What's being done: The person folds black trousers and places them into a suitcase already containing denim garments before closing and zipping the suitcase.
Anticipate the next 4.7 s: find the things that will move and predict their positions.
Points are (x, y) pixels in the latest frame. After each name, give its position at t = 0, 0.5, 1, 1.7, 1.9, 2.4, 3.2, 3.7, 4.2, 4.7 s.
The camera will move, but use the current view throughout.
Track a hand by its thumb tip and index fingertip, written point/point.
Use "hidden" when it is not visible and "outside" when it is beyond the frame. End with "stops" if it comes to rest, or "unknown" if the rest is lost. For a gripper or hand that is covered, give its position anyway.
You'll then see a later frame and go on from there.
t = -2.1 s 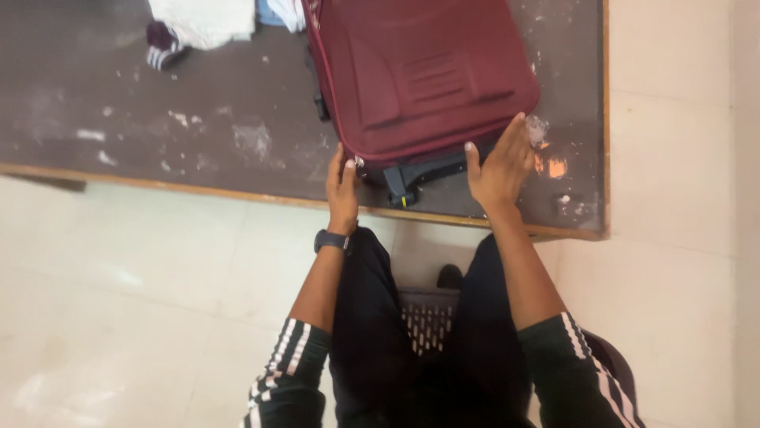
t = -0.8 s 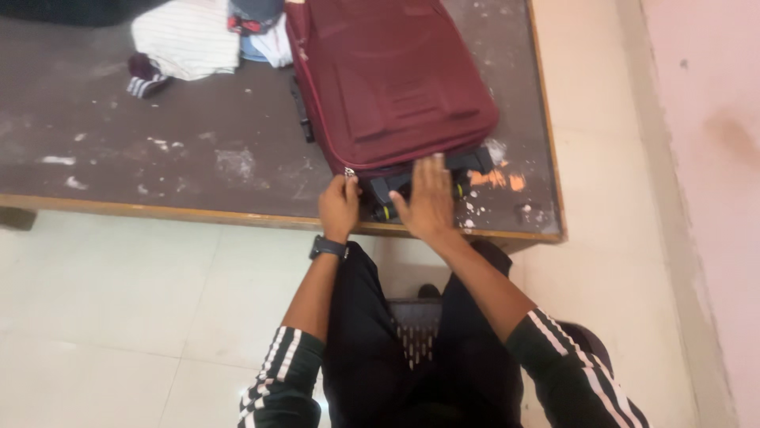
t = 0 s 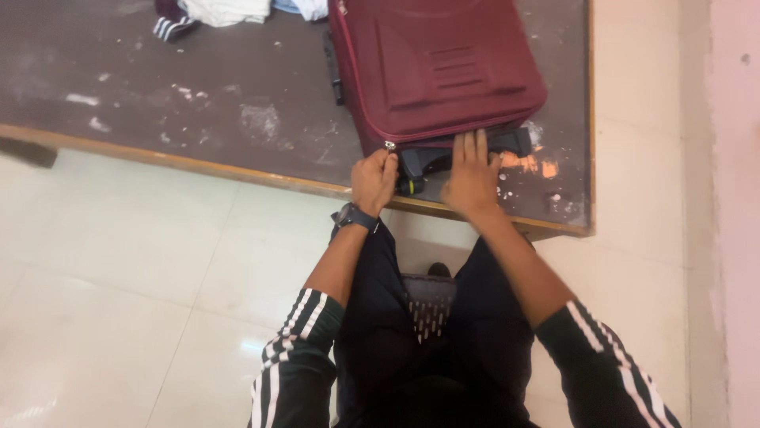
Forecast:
maroon wheeled suitcase: (432, 50) (434, 42) (436, 47) (434, 41) (435, 45) (441, 48) (437, 32) (433, 40) (432, 36) (444, 21)
left hand: (393, 154)/(391, 166) (403, 154)/(396, 164) (390, 159)/(389, 160) (378, 140)/(383, 156) (414, 167)/(412, 159) (487, 129)/(470, 74) (489, 134)/(468, 78) (483, 139)/(464, 83) (482, 135)/(463, 81) (492, 135)/(473, 79)
right hand: (450, 180)/(458, 141) (421, 166)/(429, 145) (389, 148)/(399, 154) (474, 136)/(482, 143) (488, 141)/(495, 149) (489, 141)/(489, 150) (531, 129)/(534, 135) (538, 126)/(534, 128) (549, 90)/(551, 97) (529, 100)/(548, 103)

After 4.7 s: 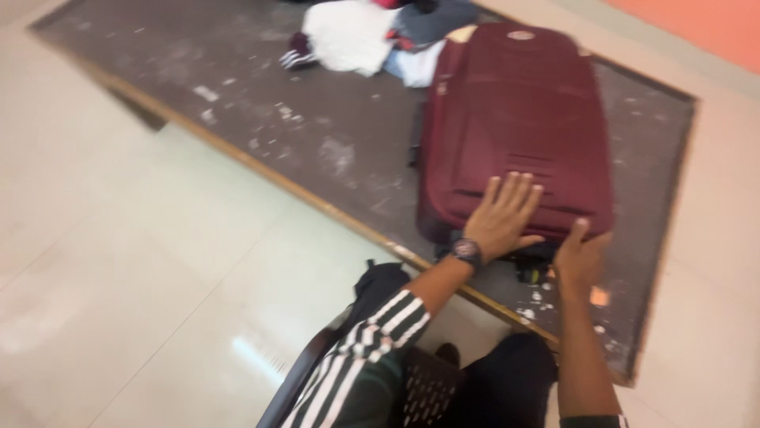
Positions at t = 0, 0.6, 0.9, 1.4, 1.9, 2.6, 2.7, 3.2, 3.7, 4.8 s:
maroon wheeled suitcase: (520, 128) (510, 139) (505, 137) (512, 133) (506, 131) (505, 142) (496, 149) (503, 177) (506, 177) (503, 169)
left hand: (538, 241)/(533, 185) (468, 270)/(490, 248) (457, 270)/(472, 248) (412, 168)/(395, 153) (414, 124)/(401, 135) (410, 157)/(408, 170) (413, 191)/(413, 205) (394, 135)/(367, 127) (392, 132)/(370, 138) (386, 134)/(381, 122)
right hand: (583, 220)/(602, 228) (578, 232)/(597, 235) (571, 238)/(574, 244) (570, 240)/(566, 242) (571, 238)/(567, 242) (605, 225)/(602, 231) (620, 211)/(622, 216) (580, 256)/(593, 255) (608, 226)/(618, 220) (621, 220)/(619, 226)

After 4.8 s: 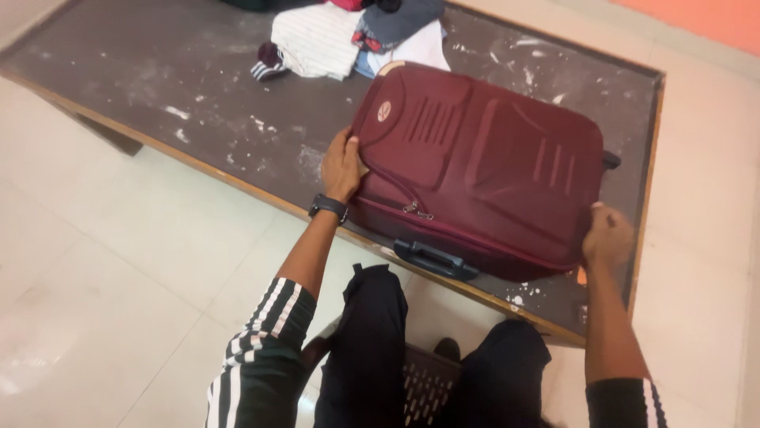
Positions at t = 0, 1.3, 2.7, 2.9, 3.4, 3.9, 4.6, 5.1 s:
maroon wheeled suitcase: (477, 164) (485, 168) (538, 124) (531, 123) (561, 135) (560, 135) (560, 134) (566, 135)
left hand: (355, 140)/(351, 127) (384, 174)/(355, 146) (471, 167)/(453, 156) (430, 114)/(410, 110) (487, 168)/(454, 161) (505, 176)/(484, 139) (499, 185)/(454, 135) (503, 185)/(456, 139)
right hand: (601, 205)/(601, 211) (573, 240)/(599, 225) (530, 155)/(562, 133) (512, 176)/(546, 155) (594, 194)/(620, 167) (550, 206)/(596, 173) (592, 212)/(639, 204) (595, 215)/(640, 210)

